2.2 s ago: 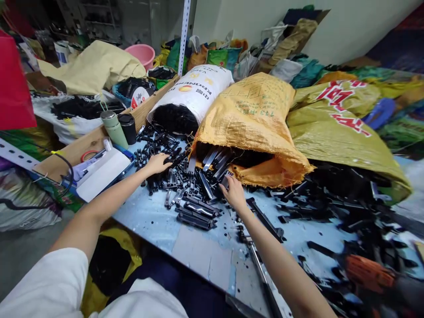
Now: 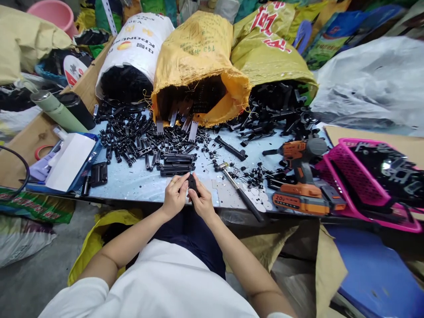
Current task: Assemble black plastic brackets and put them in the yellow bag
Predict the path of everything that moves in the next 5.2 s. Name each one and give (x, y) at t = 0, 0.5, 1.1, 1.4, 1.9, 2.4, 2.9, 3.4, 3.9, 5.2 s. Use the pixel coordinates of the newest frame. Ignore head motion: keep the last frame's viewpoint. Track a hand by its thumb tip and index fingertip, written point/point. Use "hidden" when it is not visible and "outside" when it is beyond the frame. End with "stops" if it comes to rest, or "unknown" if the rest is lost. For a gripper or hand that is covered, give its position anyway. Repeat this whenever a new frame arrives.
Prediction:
wide black plastic bracket channel: (193, 185) (191, 191) (182, 187) (181, 187) (178, 189) (186, 186) (194, 188) (191, 187) (190, 187) (194, 238)
short black plastic link: (186, 182) hidden hidden hidden hidden hidden (183, 196) (181, 193) hidden hidden
long black plastic bracket arm: (231, 148) (227, 146) (211, 183) (208, 182) (201, 201) (208, 198) (213, 200) (213, 200) (209, 198) (211, 250)
left hand: (186, 183)/(190, 173) (190, 195)/(201, 192) (191, 192)/(193, 184) (193, 191)/(194, 185) (198, 206)/(195, 188) (207, 193)/(205, 182) (203, 164)/(203, 164) (176, 181)/(177, 177) (198, 202)/(199, 186) (180, 245)/(196, 219)
right hand: (189, 191)/(191, 173) (227, 143)/(229, 140) (214, 188)/(210, 179) (212, 189)/(216, 185) (203, 201)/(206, 198) (208, 200)/(211, 196) (236, 165)/(233, 162) (210, 185)/(209, 183) (210, 192)/(205, 189) (205, 211)/(189, 193)

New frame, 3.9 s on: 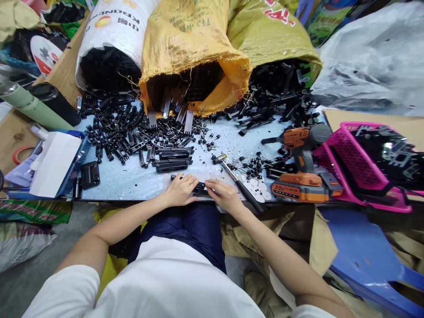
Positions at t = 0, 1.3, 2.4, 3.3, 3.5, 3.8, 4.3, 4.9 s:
wide black plastic bracket channel: (189, 183) (195, 239) (172, 165) stops
long black plastic bracket arm: (209, 192) (213, 248) hidden hidden hidden hidden hidden hidden
wide black plastic bracket channel: hidden hidden (190, 115) (194, 179) (194, 179) (194, 174) (191, 174) (186, 186)
short black plastic link: hidden hidden hidden (179, 171) (181, 170) (182, 173) (179, 182) (176, 191)
left hand: (197, 198)/(197, 182) (181, 252)/(197, 220) (136, 149)/(135, 147) (181, 173)/(179, 170) (181, 171)/(185, 163) (185, 176)/(187, 167) (183, 171)/(186, 160) (171, 188)/(168, 174)
right hand: (210, 188)/(204, 185) (205, 212)/(187, 192) (183, 119)/(192, 112) (194, 168)/(189, 161) (193, 167)/(188, 159) (191, 180)/(188, 163) (188, 178)/(189, 161) (246, 88)/(253, 82)

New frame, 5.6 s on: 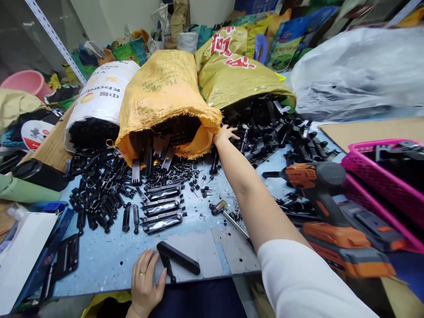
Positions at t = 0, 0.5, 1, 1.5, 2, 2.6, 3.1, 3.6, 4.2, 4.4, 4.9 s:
wide black plastic bracket channel: (179, 257) (176, 259) (175, 252) (171, 258) (167, 263) (185, 255) (185, 255) (186, 257) (185, 252) (186, 265) outside
short black plastic link: (168, 267) (164, 273) hidden hidden hidden (173, 275) (173, 275) (172, 275) hidden hidden hidden
long black plastic bracket arm: hidden (219, 173) (232, 195) (208, 275) (201, 279) (218, 280) (218, 280) (218, 280) (214, 276) (208, 285) outside
left hand: (160, 267)/(159, 255) (163, 271)/(165, 256) (176, 263)/(180, 250) (195, 287)/(190, 260) (197, 299)/(187, 267) (205, 205)/(208, 203) (157, 250)/(161, 247) (167, 263)/(168, 251) (199, 281)/(196, 254) (192, 279)/(182, 265) outside
right hand: (207, 133)/(217, 126) (222, 175)/(227, 166) (227, 199)/(239, 195) (206, 293)/(212, 277) (205, 291)/(210, 276) (251, 216)/(247, 211) (224, 235)/(221, 229) (203, 271)/(202, 269) (210, 280)/(203, 260) (210, 292)/(222, 274) outside

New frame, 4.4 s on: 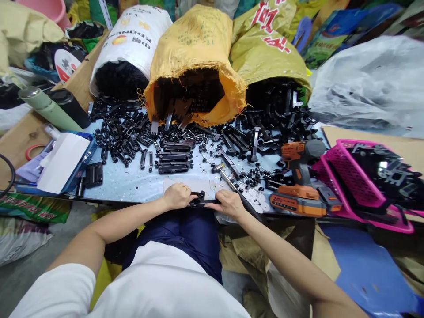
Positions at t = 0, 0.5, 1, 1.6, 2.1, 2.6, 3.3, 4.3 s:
wide black plastic bracket channel: (189, 196) (181, 230) (169, 191) (174, 200) (189, 223) (168, 179) stops
long black plastic bracket arm: (207, 203) (197, 239) (192, 195) (192, 205) (203, 232) hidden hidden hidden
wide black plastic bracket channel: hidden hidden hidden hidden (180, 121) (178, 115) (193, 183) (194, 197)
short black plastic link: hidden hidden hidden hidden hidden hidden (155, 182) (183, 188)
left hand: (197, 198)/(188, 193) (176, 208)/(171, 217) (169, 183)/(160, 189) (174, 198)/(164, 198) (186, 232)/(191, 208) (153, 162)/(149, 155) (159, 183)/(154, 182) (185, 192)/(188, 181)
right hand: (208, 205)/(217, 201) (198, 218)/(198, 226) (175, 202)/(184, 190) (194, 210)/(205, 203) (179, 190)/(173, 185) (182, 126)/(179, 125) (208, 184)/(208, 170) (196, 188)/(191, 177)

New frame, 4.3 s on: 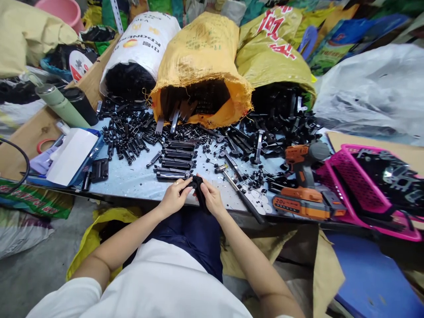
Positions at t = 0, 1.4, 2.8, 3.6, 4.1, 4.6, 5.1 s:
left hand: (190, 188)/(193, 179) (182, 192)/(181, 183) (188, 193)/(190, 189) (188, 193)/(189, 186) (189, 195)/(190, 186) (192, 195)/(193, 187) (191, 192)/(193, 187)
right hand: (201, 185)/(195, 175) (191, 196)/(195, 188) (190, 199)/(195, 188) (196, 194)/(198, 187) (195, 193)/(199, 187) (195, 193)/(198, 187) (240, 165)/(240, 161)

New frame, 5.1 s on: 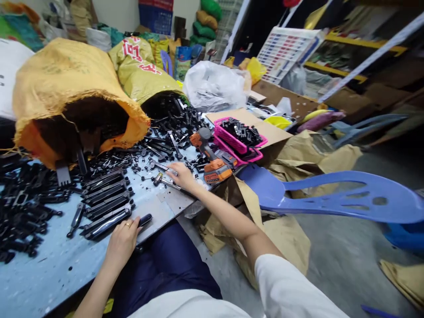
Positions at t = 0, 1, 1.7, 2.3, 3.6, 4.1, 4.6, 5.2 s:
wide black plastic bracket channel: (138, 224) (144, 216) (128, 230) (128, 232) (138, 221) stops
long black plastic bracket arm: (166, 169) (157, 202) (161, 225) (157, 221) (165, 216) stops
left hand: (140, 227)/(140, 218) (146, 216)/(146, 206) (141, 225)/(142, 217) (154, 230)/(145, 222) unknown
right hand: (166, 173)/(165, 168) (160, 209)/(157, 202) (162, 229)/(165, 220) (158, 222)/(159, 216) (181, 162)/(179, 160) (165, 191)/(163, 190) (160, 206)/(159, 206) (156, 210)/(154, 210)

